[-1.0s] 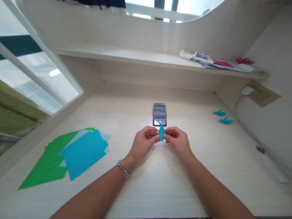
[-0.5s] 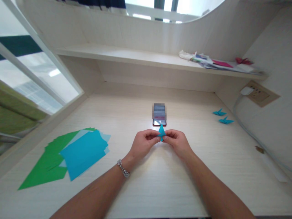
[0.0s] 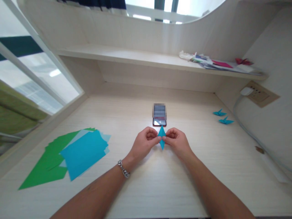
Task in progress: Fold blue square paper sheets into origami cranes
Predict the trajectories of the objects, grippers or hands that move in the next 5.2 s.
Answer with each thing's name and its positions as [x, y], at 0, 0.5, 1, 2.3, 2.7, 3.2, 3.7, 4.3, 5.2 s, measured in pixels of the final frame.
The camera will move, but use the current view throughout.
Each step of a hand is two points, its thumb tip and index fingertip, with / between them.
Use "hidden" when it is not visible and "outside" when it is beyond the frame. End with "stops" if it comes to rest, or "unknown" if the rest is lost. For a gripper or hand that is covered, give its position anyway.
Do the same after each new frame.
partly folded blue paper crane: [162, 137] [161, 138] [161, 131] [161, 135] [161, 135] [160, 138] [160, 139] [160, 136] [160, 140]
right hand: [162, 138]/[167, 136] [162, 138]/[166, 134] [161, 137]/[159, 132] [162, 136]/[166, 133] [166, 132]/[165, 135] [161, 139]/[167, 135] [159, 140]/[163, 132] [163, 136]/[163, 133] [162, 139]/[161, 136]

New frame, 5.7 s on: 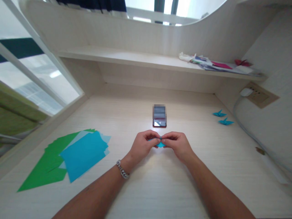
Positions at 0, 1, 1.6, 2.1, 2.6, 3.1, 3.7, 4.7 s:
partly folded blue paper crane: [161, 143] [161, 142] [159, 145] [160, 143] [158, 141] [161, 136] [160, 137] [161, 143]
left hand: [160, 140]/[161, 139] [160, 140]/[161, 138] [160, 141]/[157, 135] [159, 138]/[158, 132] [159, 138]/[156, 128] [161, 138]/[157, 131] [160, 137]/[161, 133] [160, 141]/[161, 140]
right hand: [162, 142]/[162, 138] [162, 141]/[161, 138] [160, 142]/[162, 137] [163, 140]/[164, 136] [161, 142]/[162, 136] [161, 141]/[164, 132] [163, 138]/[161, 133] [162, 142]/[161, 140]

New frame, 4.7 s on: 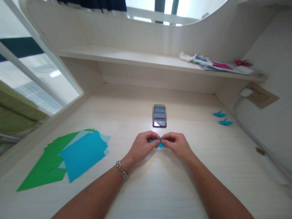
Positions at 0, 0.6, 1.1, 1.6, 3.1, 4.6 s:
left hand: [160, 141]/[161, 140] [159, 141]/[161, 140] [160, 141]/[161, 139] [161, 140]/[161, 138] [158, 136]/[155, 132] [160, 142]/[161, 140]
right hand: [162, 142]/[160, 140] [162, 142]/[161, 139] [162, 141]/[161, 139] [162, 141]/[161, 140] [165, 136]/[164, 132] [162, 142]/[161, 140]

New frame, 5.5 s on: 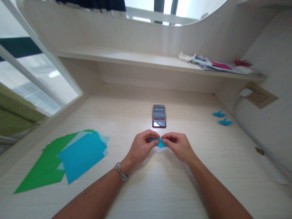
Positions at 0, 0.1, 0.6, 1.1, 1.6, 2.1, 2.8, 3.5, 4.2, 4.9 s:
partly folded blue paper crane: [161, 143] [161, 143] [160, 145] [162, 137] [160, 138] [160, 138] [161, 144] [162, 143] [161, 141] [160, 143]
left hand: [160, 141]/[160, 138] [159, 141]/[160, 138] [160, 141]/[159, 137] [160, 137]/[158, 131] [160, 138]/[162, 136] [160, 139]/[160, 138] [160, 142]/[161, 140] [161, 142]/[161, 140] [161, 142]/[161, 138] [160, 140]/[158, 137]
right hand: [163, 141]/[161, 139] [163, 141]/[161, 139] [162, 142]/[164, 140] [165, 136]/[167, 132] [162, 138]/[162, 137] [164, 137]/[163, 133] [162, 143]/[162, 140] [163, 141]/[161, 141] [164, 140]/[161, 140] [162, 141]/[161, 144]

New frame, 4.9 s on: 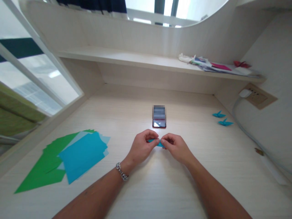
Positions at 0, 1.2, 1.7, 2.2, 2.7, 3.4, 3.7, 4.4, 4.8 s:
partly folded blue paper crane: [160, 144] [159, 143] [163, 136] [161, 134] [161, 134] [161, 134] [160, 132] [163, 133] [162, 134]
left hand: [160, 140]/[159, 137] [158, 139]/[155, 132] [157, 134]/[156, 131] [160, 137]/[160, 136] [159, 138]/[159, 137] [161, 139]/[163, 138] stops
right hand: [162, 141]/[161, 144] [161, 141]/[162, 145] [165, 136]/[164, 135] [164, 137]/[164, 135] [163, 138]/[164, 138] [163, 138]/[162, 135] [162, 137]/[161, 135] [164, 136]/[165, 135] [163, 136]/[164, 135]

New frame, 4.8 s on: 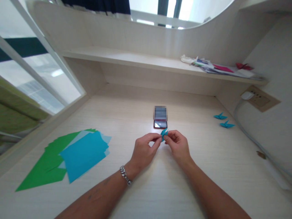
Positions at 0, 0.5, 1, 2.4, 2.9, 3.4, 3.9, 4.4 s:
partly folded blue paper crane: [164, 134] [161, 140] [161, 143] [163, 149] [163, 150] [163, 152] [164, 152] [163, 145]
left hand: [161, 140]/[164, 137] [161, 139]/[159, 135] [164, 141]/[164, 140] [166, 147]/[165, 148] [166, 145]/[165, 147] [167, 149]/[165, 150] [167, 150]/[166, 150] [165, 144]/[163, 144]
right hand: [165, 137]/[166, 135] [163, 139]/[164, 137] [163, 139]/[163, 137] [165, 139]/[167, 140] [163, 144]/[163, 142] [164, 142]/[166, 143] [166, 137]/[166, 143] [166, 135]/[164, 141]

